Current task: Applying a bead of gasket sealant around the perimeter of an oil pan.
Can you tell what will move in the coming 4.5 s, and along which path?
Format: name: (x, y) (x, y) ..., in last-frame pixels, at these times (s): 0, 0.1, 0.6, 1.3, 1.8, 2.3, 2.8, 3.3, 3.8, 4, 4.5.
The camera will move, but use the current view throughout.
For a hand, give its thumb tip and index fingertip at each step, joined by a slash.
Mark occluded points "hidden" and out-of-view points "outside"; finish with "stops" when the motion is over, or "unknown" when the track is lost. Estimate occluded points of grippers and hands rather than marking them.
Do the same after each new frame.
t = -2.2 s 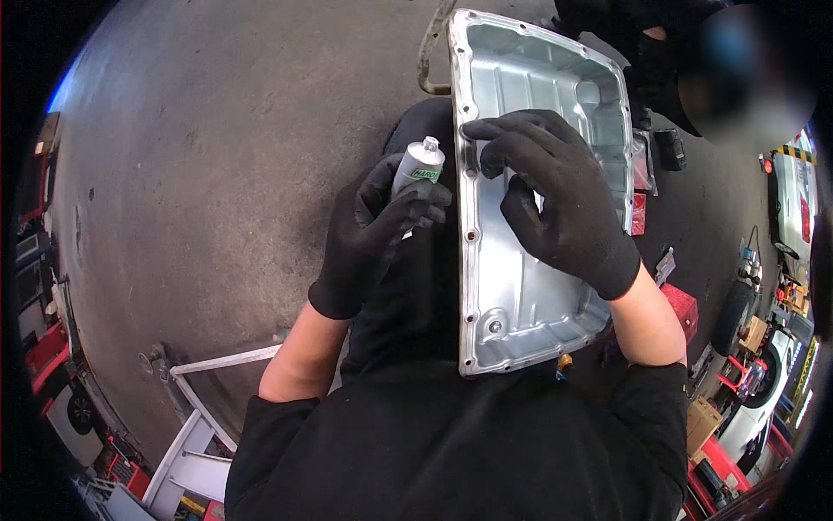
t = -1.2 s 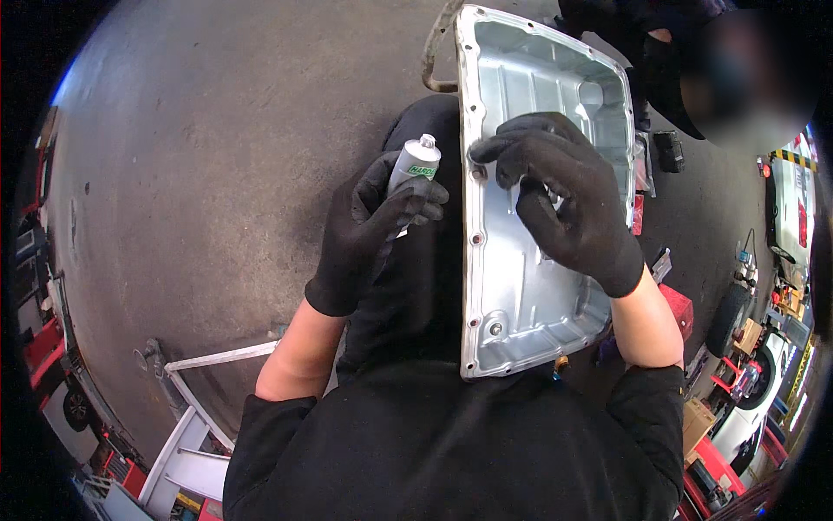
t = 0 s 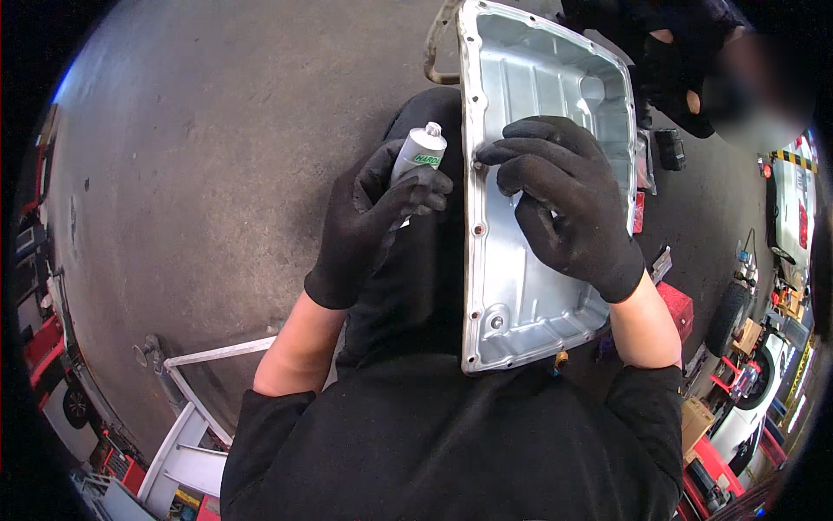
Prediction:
grey gasket sealant tube: (414, 173) (414, 171) (413, 171) (410, 171) (409, 171) (412, 170) (410, 170) (420, 188) (423, 193) (406, 176) (396, 169)
left hand: (419, 179)/(426, 151) (418, 178)/(426, 150) (419, 176)/(427, 148) (412, 178)/(423, 152) (411, 178)/(422, 151) (414, 177)/(425, 153) (413, 178)/(424, 151) (438, 205)/(435, 168) (443, 210)/(437, 170) (424, 197)/(415, 161) (413, 188)/(404, 154)
right hand: (529, 198)/(498, 174) (533, 199)/(513, 185) (526, 204)/(512, 192) (517, 218)/(521, 214) (520, 211)/(519, 206) (539, 232)/(525, 224) (514, 241)/(495, 226) (557, 233)/(533, 197) (550, 251)/(530, 215) (550, 235)/(531, 199) (526, 232)/(504, 210)

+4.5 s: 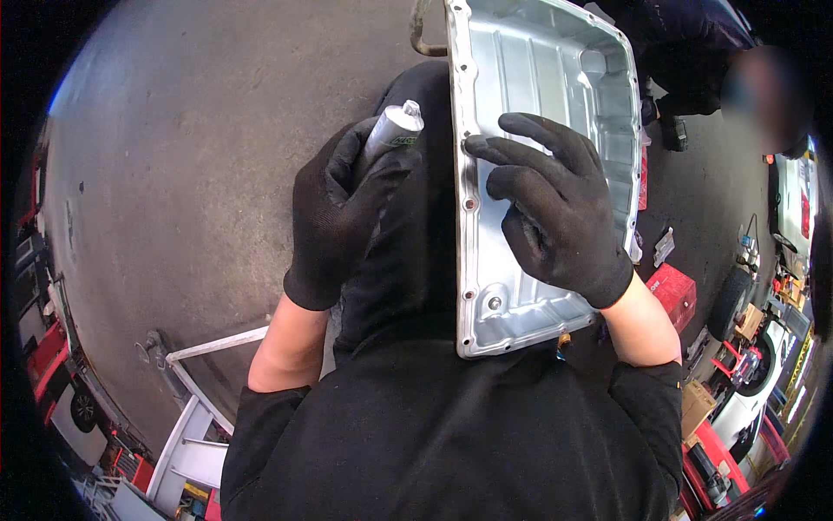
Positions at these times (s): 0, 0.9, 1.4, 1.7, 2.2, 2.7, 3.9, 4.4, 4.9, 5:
right hand: (523, 208)/(498, 184) (542, 209)/(517, 201) (529, 200)/(505, 172) (543, 237)/(520, 229) (532, 226)/(515, 220) (526, 240)/(506, 224) (509, 251)/(512, 244) (514, 247)/(515, 241) (512, 256)/(511, 250) (514, 241)/(511, 234)

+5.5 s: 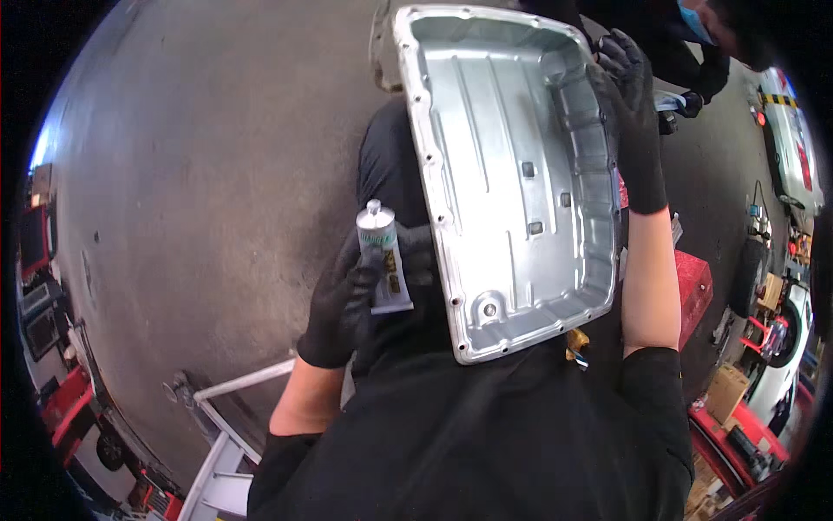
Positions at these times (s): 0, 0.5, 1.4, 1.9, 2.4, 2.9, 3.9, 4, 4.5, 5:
grey gasket sealant tube: (383, 260) (382, 242) (402, 204) (420, 219) (377, 222) (360, 229) (361, 221) stops
silver metal oil pan: (510, 185) (520, 181) (526, 171) stops
left hand: (373, 262)/(381, 227) (351, 228)/(388, 207) (413, 208)/(404, 184) (439, 239)/(422, 198) (387, 234)/(384, 211) (364, 232)/(367, 208) (371, 227)/(371, 216) stops
right hand: (598, 74)/(603, 47) (619, 94)/(610, 68) (588, 218)/(549, 102) (553, 248)/(498, 119) (528, 205)/(504, 160) (507, 207)/(470, 157) (507, 214)/(461, 183) (511, 222)/(465, 195) (508, 215)/(460, 179) (520, 248)/(481, 237)

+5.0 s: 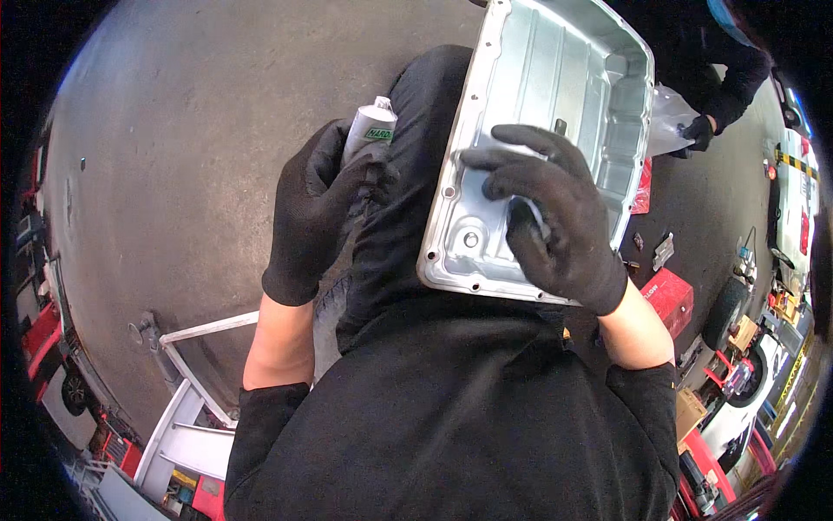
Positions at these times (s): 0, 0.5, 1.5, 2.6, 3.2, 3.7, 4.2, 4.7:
grey gasket sealant tube: (366, 150) (370, 151) (409, 179) (378, 152) stops
left hand: (373, 159)/(374, 146) (377, 159)/(378, 148) (426, 208)/(413, 159) (395, 172)/(384, 145) (386, 168)/(380, 141) (385, 170)/(380, 147) stops
right hand: (535, 214)/(498, 191) (506, 225)/(478, 191) (525, 232)/(501, 164) (524, 192)/(493, 152) (523, 228)/(498, 210) (520, 226)/(488, 209) (514, 232)/(486, 223) (499, 221)/(469, 202)

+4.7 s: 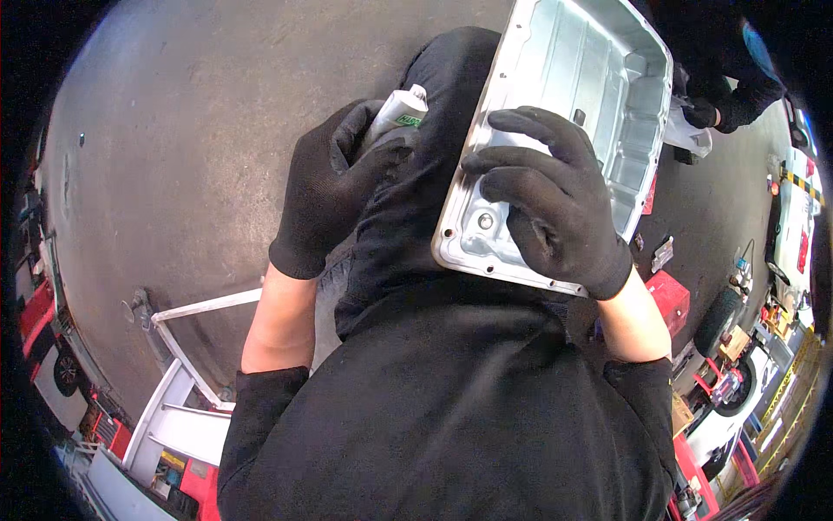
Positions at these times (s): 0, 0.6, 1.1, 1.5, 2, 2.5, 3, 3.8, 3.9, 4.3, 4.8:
grey gasket sealant tube: (391, 126) (394, 126) (398, 124) (402, 124) (402, 129) (389, 137) (385, 137) (388, 134) (388, 135) (390, 134) (407, 156)
left hand: (406, 146)/(392, 123) (408, 147)/(395, 121) (411, 147)/(400, 122) (418, 146)/(405, 118) (417, 150)/(407, 124) (400, 157)/(397, 131) (400, 158)/(392, 130) (400, 156)/(392, 127) (398, 159)/(392, 128) (399, 154)/(393, 124) (424, 185)/(418, 145)
right hand: (517, 204)/(489, 181) (539, 199)/(514, 188) (517, 215)/(503, 202) (541, 219)/(518, 189) (509, 268)/(486, 228) (494, 280)/(474, 243) (517, 243)/(484, 219) (516, 242)/(491, 215) (519, 238)/(488, 219) (489, 276)/(471, 256) (547, 246)/(533, 196)

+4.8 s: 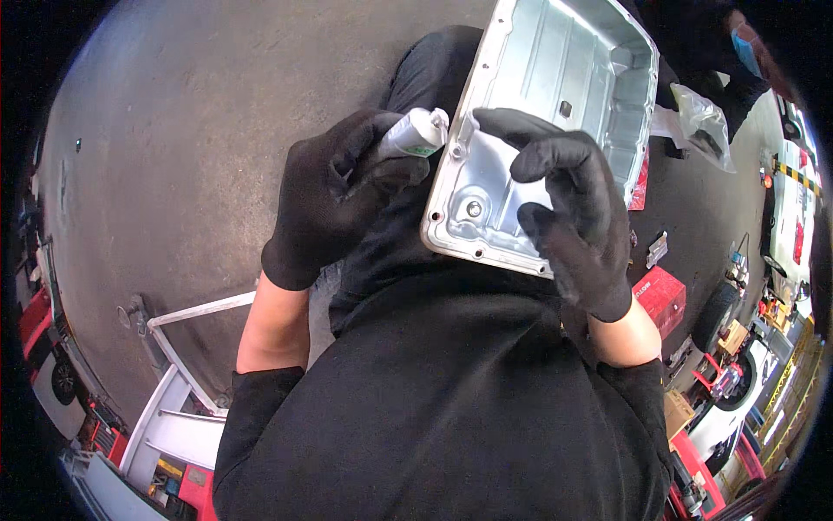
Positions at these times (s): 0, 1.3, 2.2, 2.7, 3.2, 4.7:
grey gasket sealant tube: (401, 141) (384, 182) (382, 180) stops
left hand: (417, 167)/(411, 131) (374, 166)/(385, 133) (373, 160)/(389, 133) (375, 153)/(408, 151) (372, 151)/(395, 131) (366, 157)/(389, 138)
right hand: (539, 220)/(522, 169) (505, 262)/(473, 235) (510, 254)/(477, 238) (481, 279)/(453, 242) (493, 268)/(465, 247) (497, 272)/(466, 247)

